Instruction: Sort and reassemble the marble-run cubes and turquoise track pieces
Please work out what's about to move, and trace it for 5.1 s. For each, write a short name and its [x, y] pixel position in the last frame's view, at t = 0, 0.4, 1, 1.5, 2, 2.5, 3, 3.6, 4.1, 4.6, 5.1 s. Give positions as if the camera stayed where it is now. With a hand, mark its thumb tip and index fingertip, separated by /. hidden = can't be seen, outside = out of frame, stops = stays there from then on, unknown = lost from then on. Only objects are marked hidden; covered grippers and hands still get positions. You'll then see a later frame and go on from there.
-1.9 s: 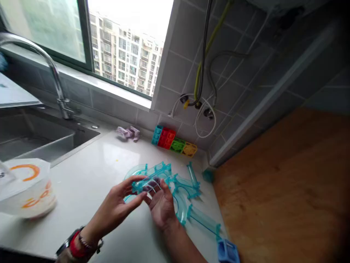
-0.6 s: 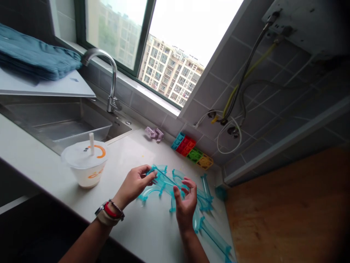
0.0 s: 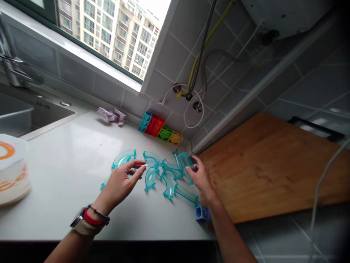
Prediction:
straight turquoise track tube: [186, 167] [193, 177] [194, 181] stops
straight turquoise half track: [177, 157] [177, 157] [177, 157] [177, 157] [178, 158] [178, 158] [185, 153] [183, 150] [179, 151] [184, 143] [178, 166]
left hand: [148, 167]/[147, 165] [153, 178]/[152, 178] [148, 175]/[148, 176] [158, 188]/[152, 198] [130, 171]/[125, 173] [136, 182]/[138, 179] [130, 176]/[131, 173] [119, 170]/[116, 167] [120, 171]/[120, 169] [114, 167]/[112, 164] [123, 168]/[120, 167]
right hand: [188, 168]/[192, 157] [193, 175]/[194, 169] [184, 158]/[182, 158] [140, 167]/[137, 159] [160, 154]/[160, 151] [177, 160]/[180, 159] [182, 156]/[184, 154] [182, 154]/[184, 152] [179, 158]/[182, 154] [187, 148]/[185, 146] [177, 165]/[175, 167]

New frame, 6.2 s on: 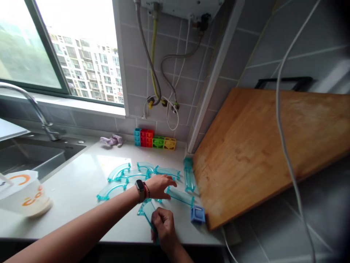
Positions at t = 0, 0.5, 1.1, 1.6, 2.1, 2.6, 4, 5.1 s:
straight turquoise half track: [151, 218] [155, 218] [157, 219] [160, 215] [161, 215] [160, 215] [182, 226] [128, 171]
straight turquoise half track: [181, 196] [183, 198] [179, 181] [176, 180] [174, 177] [163, 177] [127, 172] [138, 175]
blue marble-run cube: [198, 214] [198, 214] [188, 197] [184, 194] [182, 192] [170, 191] [188, 206] [176, 204]
left hand: [170, 198]/[177, 187] [175, 203]/[185, 191] [169, 189]/[178, 180] [166, 185]/[174, 177] [163, 183]/[173, 175] [148, 185]/[159, 174] [110, 177]/[124, 170] [122, 180]/[126, 170]
right hand: [154, 212]/[154, 225] [158, 210]/[152, 216] [158, 210]/[156, 222] [162, 206]/[158, 217] [168, 201]/[166, 207] [167, 200]/[168, 200] [182, 210]/[190, 218] [129, 171]/[130, 171]

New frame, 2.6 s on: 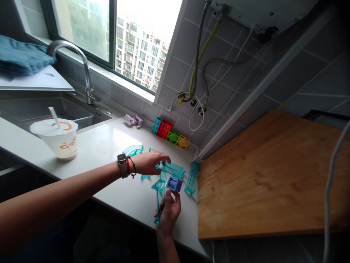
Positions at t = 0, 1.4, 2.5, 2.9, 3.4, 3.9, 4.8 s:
straight turquoise half track: [160, 202] [174, 220] [144, 152] [146, 152] [145, 152] [142, 160] [142, 160]
straight turquoise half track: [171, 169] [141, 152] [148, 159] [150, 160] [149, 160] [147, 170] [148, 170]
blue marble-run cube: [174, 184] [180, 203] [179, 200] stops
left hand: [158, 170]/[170, 165] [130, 150]/[142, 149] [137, 157]/[141, 150] [141, 161]/[142, 151] [139, 162]/[141, 152] [132, 166]/[137, 152] [131, 166]/[133, 152]
right hand: [170, 191]/[170, 192] [180, 207]/[183, 218] [145, 152]/[145, 152] [144, 156]/[143, 155] [141, 158]/[142, 155] [139, 167]/[145, 154] [139, 170]/[146, 157]

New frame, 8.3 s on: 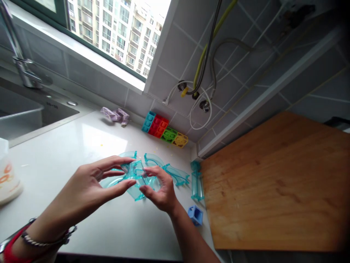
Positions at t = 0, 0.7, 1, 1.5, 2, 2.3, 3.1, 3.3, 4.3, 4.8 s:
straight turquoise half track: [138, 179] [175, 152] [172, 156] stops
straight turquoise half track: [138, 181] [175, 154] [172, 158] stops
curved turquoise half track: [119, 158] [119, 158] [119, 158] [121, 160] [125, 159] [125, 159] [95, 159] [94, 165] [86, 164] [136, 169]
curved turquoise half track: [116, 182] [116, 182] [116, 182] [116, 182] [116, 182] [116, 182] [116, 182] [116, 182] [129, 170] [148, 187]
left hand: [134, 183]/[133, 162] [133, 172]/[135, 164] [122, 165]/[123, 159] [121, 169]/[121, 161] [119, 169]/[120, 166] [118, 170]/[120, 161] [86, 147]/[97, 149] [79, 147]/[95, 155] [74, 144]/[84, 162] [143, 176]/[140, 173]
right hand: [139, 188]/[141, 170] [173, 152]/[175, 149] [168, 152]/[167, 146] [140, 173]/[141, 165] [152, 167]/[153, 160] [149, 166]/[150, 158] [154, 159]/[157, 153] [154, 161]/[157, 155] [138, 177]/[136, 183] [154, 178]/[154, 188]

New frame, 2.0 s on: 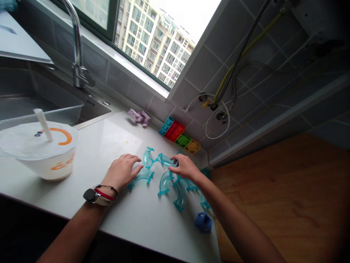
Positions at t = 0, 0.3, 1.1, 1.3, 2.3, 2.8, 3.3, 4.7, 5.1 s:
curved turquoise half track: [147, 157] [147, 157] [130, 153] [130, 158] [127, 156] [164, 167] [168, 177] [174, 171] [173, 172]
curved turquoise half track: [142, 176] [142, 176] [142, 176] [142, 176] [154, 167] [170, 185] [174, 185] [176, 168] [174, 169]
left hand: [143, 165]/[142, 162] [142, 165]/[143, 158] [127, 143]/[132, 145] [122, 142]/[131, 150] [122, 139]/[125, 155] [168, 175]/[164, 171] [169, 181]/[167, 178] [163, 169]/[165, 160] [156, 158]/[164, 161]
right hand: [170, 168]/[170, 161] [168, 166]/[168, 159] [172, 161]/[174, 155] [171, 162]/[173, 157] [161, 175]/[158, 179] [175, 178]/[173, 187] [182, 177]/[177, 182] [191, 176]/[183, 175] [190, 178]/[181, 173]

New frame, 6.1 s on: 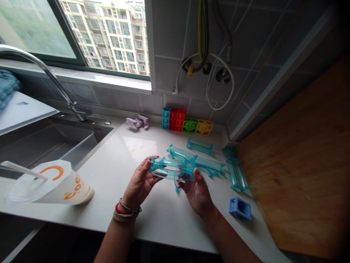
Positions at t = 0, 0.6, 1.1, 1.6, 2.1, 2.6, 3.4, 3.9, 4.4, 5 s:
curved turquoise half track: [172, 170] [171, 171] [160, 175] [116, 165] [136, 177] [163, 133] [156, 141] stops
curved turquoise half track: [173, 167] [172, 167] [161, 171] [117, 163] [136, 175] [162, 131] [156, 140] stops
left hand: [151, 159]/[157, 157] [152, 162]/[160, 158] [143, 159]/[153, 154] [142, 175]/[126, 152] [145, 187]/[136, 161] [128, 165]/[135, 157] [141, 168]/[145, 162] [145, 170]/[149, 165] [148, 171]/[152, 165] [153, 168]/[157, 163]
right hand: [196, 167]/[183, 168] [196, 168]/[184, 168] [187, 176]/[178, 167] [167, 191]/[160, 186] [155, 183]/[150, 166] [168, 138]/[170, 133] [176, 161]/[180, 149] [181, 167]/[185, 154] [188, 166]/[190, 157] [183, 158]/[187, 158]

